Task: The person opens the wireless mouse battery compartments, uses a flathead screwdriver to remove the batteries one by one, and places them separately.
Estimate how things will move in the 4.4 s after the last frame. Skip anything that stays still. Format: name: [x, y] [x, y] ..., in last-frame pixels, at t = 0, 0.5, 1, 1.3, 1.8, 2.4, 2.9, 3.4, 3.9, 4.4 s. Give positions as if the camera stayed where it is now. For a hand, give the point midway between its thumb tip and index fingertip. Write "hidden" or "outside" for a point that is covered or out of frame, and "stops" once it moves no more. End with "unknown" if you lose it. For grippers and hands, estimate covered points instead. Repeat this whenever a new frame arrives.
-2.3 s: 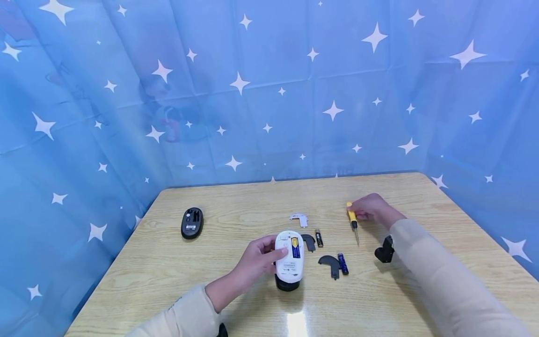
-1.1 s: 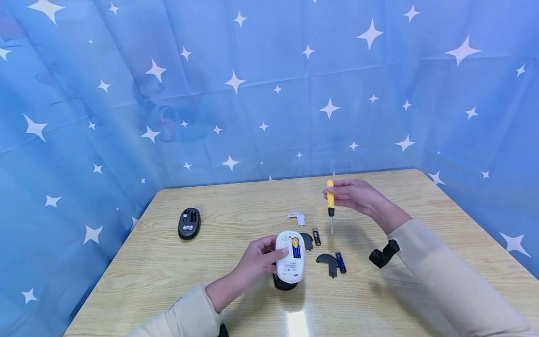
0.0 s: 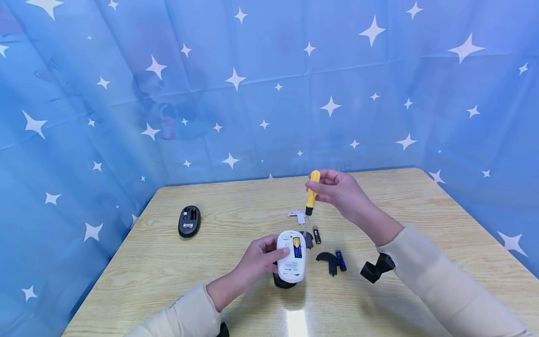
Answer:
white wireless mouse: [291, 256] [291, 256] [291, 255] [290, 256] [290, 259] [292, 264] stops
yellow-handled screwdriver: [310, 205] [303, 212] [297, 221] [295, 232] [296, 223] [300, 217] [301, 216] [299, 218] stops
blue and gold battery: [297, 247] [298, 248] [297, 246] [295, 247] [296, 249] [298, 255] stops
right hand: [315, 182] [308, 194] [300, 215] [295, 231] [298, 213] [302, 195] [303, 194] [301, 198] [301, 201] [300, 204]

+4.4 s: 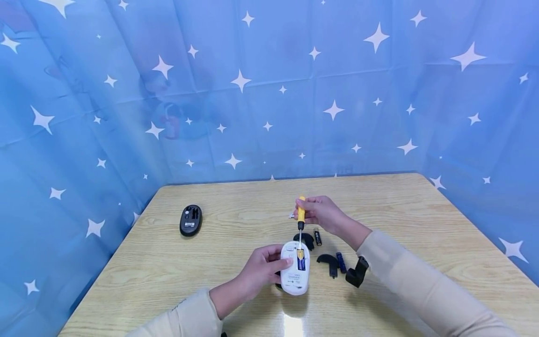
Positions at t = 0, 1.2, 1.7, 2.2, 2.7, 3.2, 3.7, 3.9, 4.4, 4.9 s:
white wireless mouse: [295, 268] [292, 263] [293, 261] [292, 260] stops
yellow-handled screwdriver: [302, 222] [300, 226] [302, 223] [309, 216] [326, 209] [344, 207] [354, 210] [356, 212] [357, 219] [354, 223]
blue and gold battery: [301, 259] [298, 252] [299, 251] [298, 249] stops
left hand: [300, 257] [297, 251] stops
right hand: [302, 205] [300, 212] [303, 206] [311, 195] [328, 186] [347, 185] [357, 188] [358, 192] [359, 199] [358, 205]

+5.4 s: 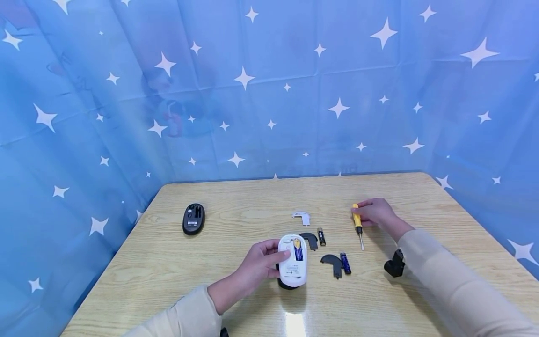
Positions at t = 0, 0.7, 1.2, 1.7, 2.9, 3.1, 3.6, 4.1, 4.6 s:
right hand: [362, 209] [361, 211] [361, 213] [361, 212] [346, 208] [338, 211] [315, 227] [309, 245] [309, 250]

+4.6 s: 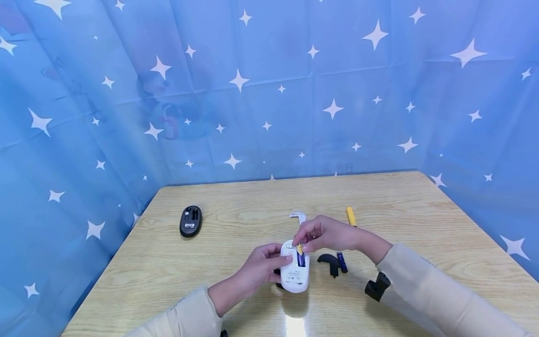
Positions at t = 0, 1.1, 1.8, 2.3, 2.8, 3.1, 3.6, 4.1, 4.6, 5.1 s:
white wireless mouse: [295, 266] [294, 265] [291, 265] [291, 265] [291, 264] [290, 263] [281, 249] [261, 233] [247, 230] [239, 231]
blue and gold battery: [301, 256] [304, 231] [316, 198] [322, 197] [320, 200] [319, 204] [318, 210] [318, 213] stops
left hand: [300, 255] [299, 255] [297, 255] [296, 255] [296, 254] [295, 253] [285, 239] [265, 225] [251, 223] [242, 224]
right hand: [305, 249] [310, 223] [320, 190] [329, 190] [327, 196] [325, 200] [324, 205] [324, 208] stops

